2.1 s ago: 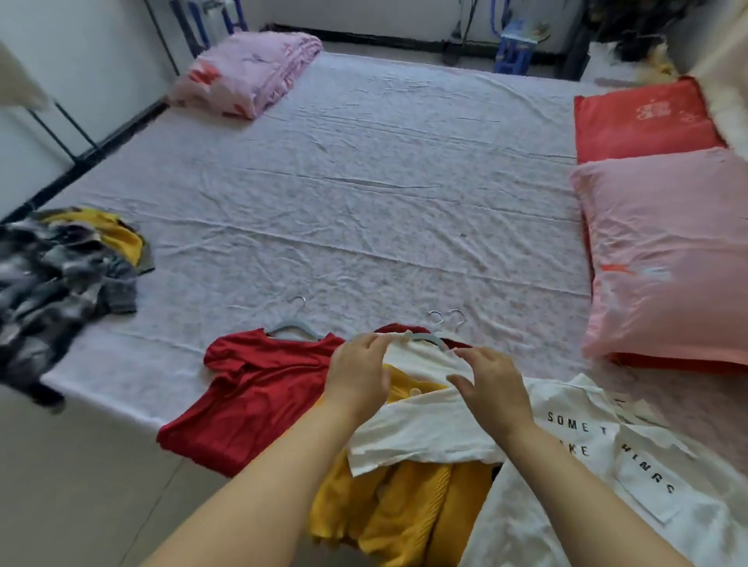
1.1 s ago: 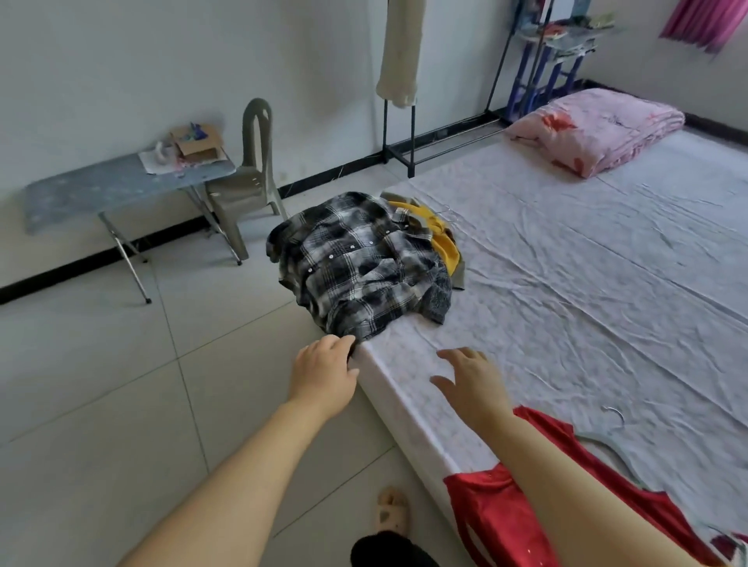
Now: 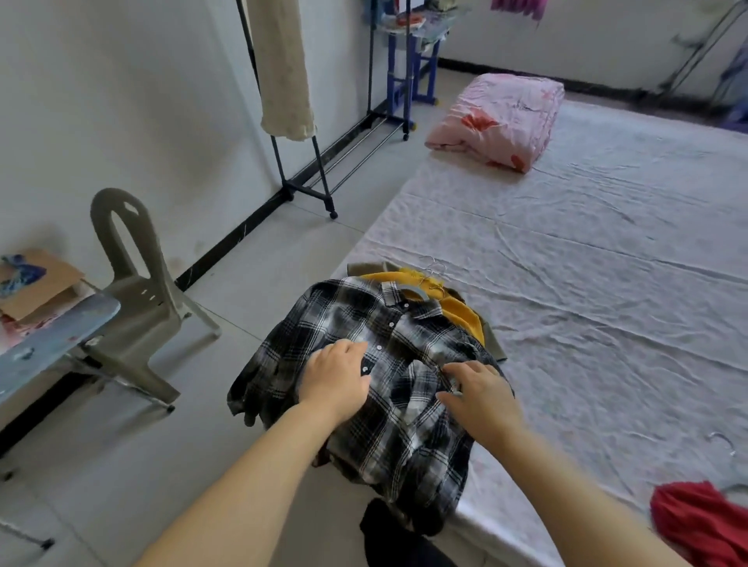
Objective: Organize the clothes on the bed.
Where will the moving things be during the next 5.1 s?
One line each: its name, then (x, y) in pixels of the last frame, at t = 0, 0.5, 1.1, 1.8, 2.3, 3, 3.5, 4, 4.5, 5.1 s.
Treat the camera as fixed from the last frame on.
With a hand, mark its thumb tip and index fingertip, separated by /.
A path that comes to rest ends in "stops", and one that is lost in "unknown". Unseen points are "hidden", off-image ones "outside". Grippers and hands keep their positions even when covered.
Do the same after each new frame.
black and white plaid shirt on hanger: (380, 392) (380, 392) (372, 397) (380, 358) (398, 383) outside outside outside outside hidden
left hand: (372, 365)/(364, 331) (380, 293)/(378, 274) (385, 293)/(387, 278) (404, 264)/(401, 234) (432, 295)/(447, 264) outside unknown
right hand: (435, 386)/(441, 358) (421, 307)/(427, 294) (418, 294)/(423, 287) (424, 271)/(428, 262) (454, 320)/(474, 298) unknown

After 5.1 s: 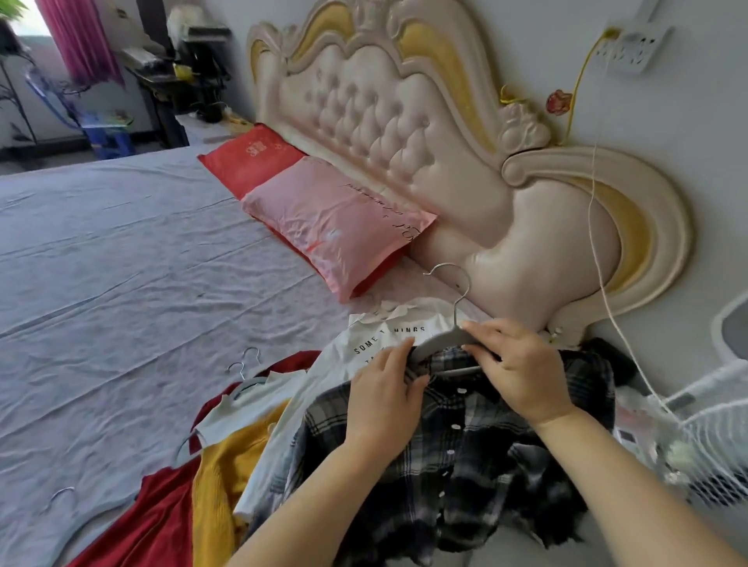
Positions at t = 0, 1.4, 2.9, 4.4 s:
black and white plaid shirt on hanger: (450, 456) (415, 380) hidden hidden
left hand: (425, 371)/(413, 330) (379, 295)/(363, 276) outside unknown
right hand: (469, 347)/(468, 320) (406, 283)/(400, 279) outside unknown

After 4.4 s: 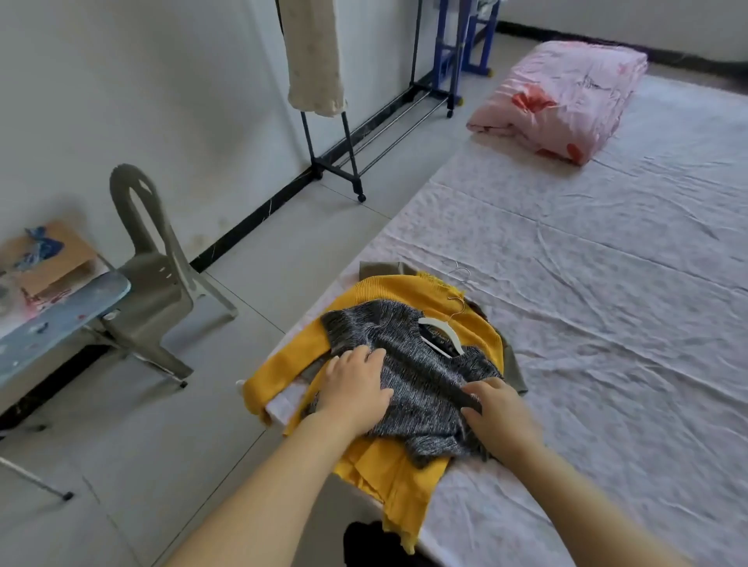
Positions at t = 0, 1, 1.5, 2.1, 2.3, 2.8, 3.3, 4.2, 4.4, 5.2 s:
dark grey knit top on hanger: (407, 383) (406, 408) (419, 384) (501, 499) outside outside outside outside outside outside
left hand: (394, 379)/(383, 340) (416, 328)/(415, 307) (426, 308)/(431, 282) (524, 431)/(553, 397) outside outside outside outside outside outside/(616, 515)
right hand: (461, 403)/(460, 380) (456, 331)/(455, 330) (466, 318)/(466, 320) (571, 514)/(580, 509) outside unknown

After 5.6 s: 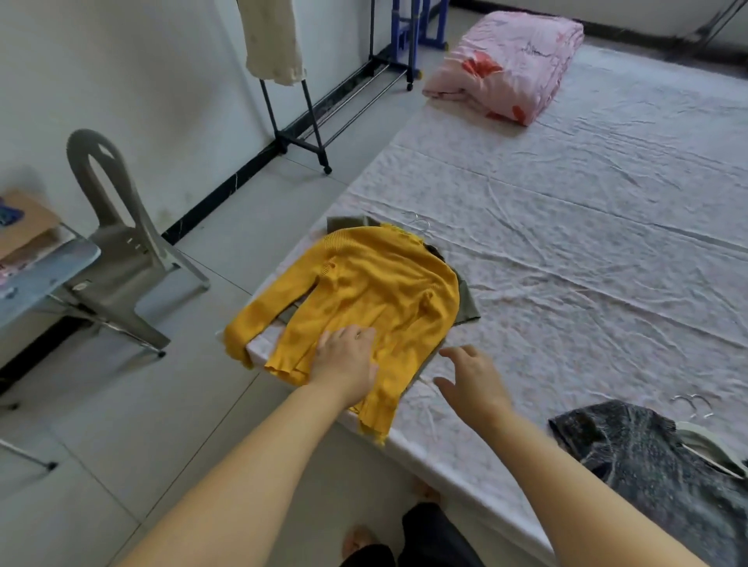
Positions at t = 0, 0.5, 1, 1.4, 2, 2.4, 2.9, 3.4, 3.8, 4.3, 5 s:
yellow ribbed sweater on hanger: (368, 306) (368, 306) (368, 306) (368, 306) (378, 304) (374, 289) (358, 250) (425, 287) outside outside outside
left hand: (380, 355)/(374, 321) (346, 275)/(345, 251) (376, 242)/(380, 225) (381, 245)/(385, 229) (381, 247)/(384, 231) (378, 220)/(380, 206) (377, 162)/(385, 159) (431, 187)/(466, 184) outside unknown
right hand: (432, 371)/(438, 342) (385, 289)/(393, 274) (413, 246)/(422, 240) (413, 230)/(420, 229) (405, 224)/(404, 231) (400, 211)/(399, 221) (400, 161)/(393, 167) (493, 180)/(478, 186) unknown

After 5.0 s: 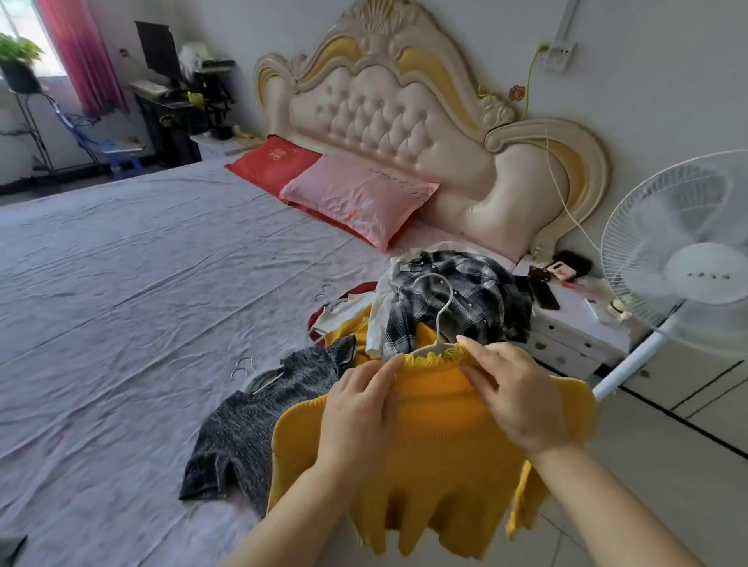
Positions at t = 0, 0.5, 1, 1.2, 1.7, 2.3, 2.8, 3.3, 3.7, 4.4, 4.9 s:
dark grey knit top on hanger: (251, 427) (251, 427) (251, 427) (251, 427) (251, 427) (251, 427) (251, 427) (295, 408) (293, 412) (255, 386) (212, 382)
yellow ribbed sweater on hanger: (432, 456) (439, 359) (410, 331) (403, 328) (391, 337) (372, 344) stops
red top on hanger: hidden hidden hidden (299, 348) (299, 348) (299, 348) (299, 348) (299, 348) (299, 348) (272, 317) (224, 293)
left hand: (396, 392)/(398, 356) (416, 317)/(410, 288) (379, 272)/(373, 250) (364, 268)/(357, 248) (342, 279)/(333, 264) (336, 292)/(324, 283) (293, 333)/(279, 327) (260, 384)/(246, 375) (259, 397)/(245, 389) (196, 368)/(176, 366) (116, 369)/(109, 363)
right hand: (465, 371)/(465, 337) (455, 289)/(449, 267) (408, 250)/(401, 234) (388, 247)/(381, 235) (358, 261)/(350, 255) (352, 286)/(345, 281) (315, 317)/(306, 314) (268, 370)/(263, 363) (268, 373)/(268, 370) (221, 361)/(220, 359) (157, 356)/(139, 355)

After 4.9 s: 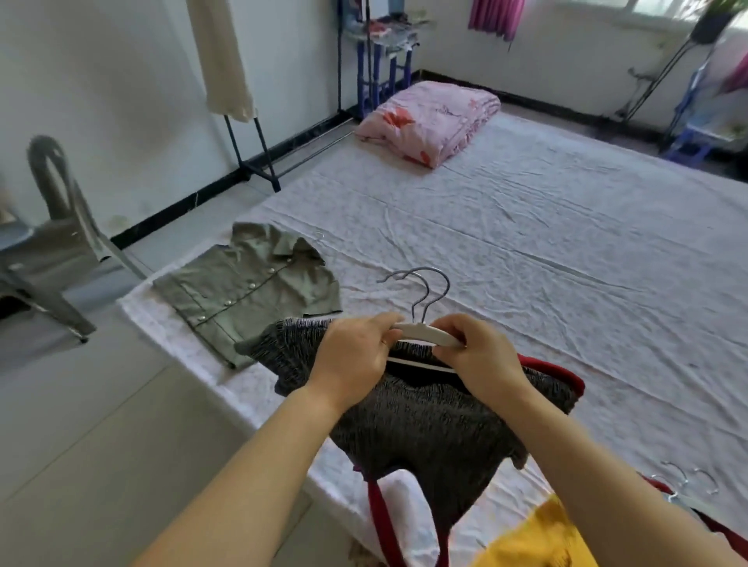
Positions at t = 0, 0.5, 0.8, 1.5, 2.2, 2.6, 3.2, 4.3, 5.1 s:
dark grey knit top on hanger: (415, 427) (253, 440) (133, 420) (102, 282) (185, 262) (222, 280) (236, 301) (267, 283) (267, 283)
red top on hanger: (549, 376) (389, 366) (197, 325) (134, 228) (243, 234) (289, 253) (226, 332) stops
left hand: (398, 324)/(404, 312) (222, 325)/(224, 301) (70, 294)/(68, 262) (57, 185)/(59, 172) (190, 179)/(199, 175) (235, 199)/(242, 196) (247, 221)/(255, 214) (197, 234)/(220, 224) outside
right hand: (433, 344)/(427, 328) (268, 347)/(260, 313) (131, 321)/(112, 282) (85, 207)/(77, 185) (198, 194)/(201, 185) (244, 211)/(248, 204) (262, 235)/(271, 235) (197, 264)/(225, 259) outside

